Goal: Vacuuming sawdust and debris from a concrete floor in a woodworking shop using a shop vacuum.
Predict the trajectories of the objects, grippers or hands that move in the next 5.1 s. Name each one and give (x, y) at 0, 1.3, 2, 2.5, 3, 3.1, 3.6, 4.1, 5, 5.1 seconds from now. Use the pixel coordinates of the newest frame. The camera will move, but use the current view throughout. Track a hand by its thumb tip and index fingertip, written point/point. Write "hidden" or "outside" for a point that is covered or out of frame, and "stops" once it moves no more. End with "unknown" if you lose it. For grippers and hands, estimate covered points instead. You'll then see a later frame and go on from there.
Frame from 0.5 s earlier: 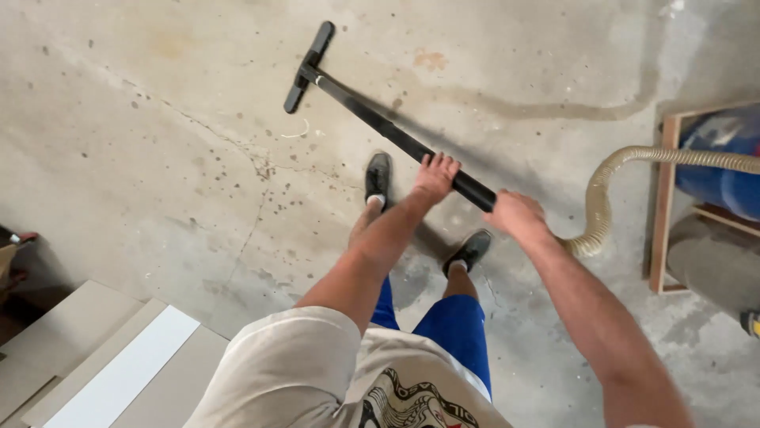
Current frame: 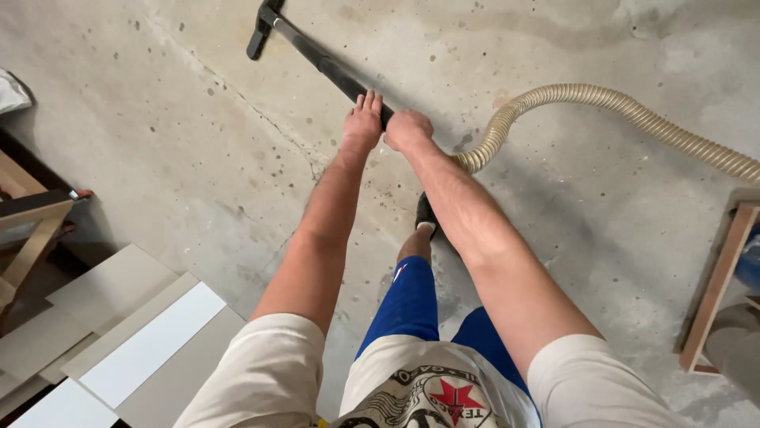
black vacuum wand with floor nozzle and hose: (330, 67) (634, 87) outside (499, 93) (446, 51) outside outside (465, 0) outside outside
left hand: (376, 123)/(377, 96) (688, 183)/(702, 171) (450, 24)/(459, 7) (569, 200)/(582, 180) (516, 136)/(525, 129) (462, 81)/(471, 75) outside (517, 120)/(528, 117) outside outside
right hand: (391, 130)/(399, 133) outside (482, 22)/(496, 27) (626, 226)/(644, 223) (546, 160)/(569, 165) (481, 101)/(504, 103) outside (526, 134)/(551, 151) outside outside

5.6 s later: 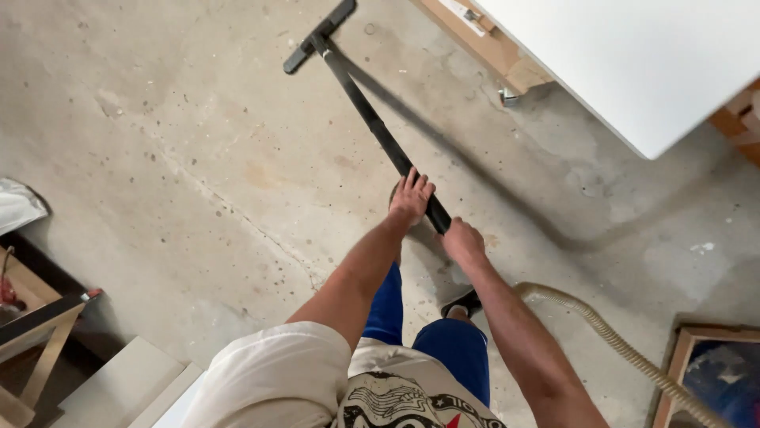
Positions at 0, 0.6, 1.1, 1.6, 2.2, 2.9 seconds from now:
black vacuum wand with floor nozzle and hose: (379, 128) (570, 326) (641, 214) (695, 190) (696, 215) outside
left hand: (421, 199)/(429, 190) outside/(593, 414) (646, 293)/(655, 286) (706, 279)/(715, 272) (689, 303)/(696, 292) outside/(710, 424)
right hand: (440, 234)/(452, 232) outside (669, 358)/(689, 363) (751, 346)/outside (737, 357)/(735, 356) outside

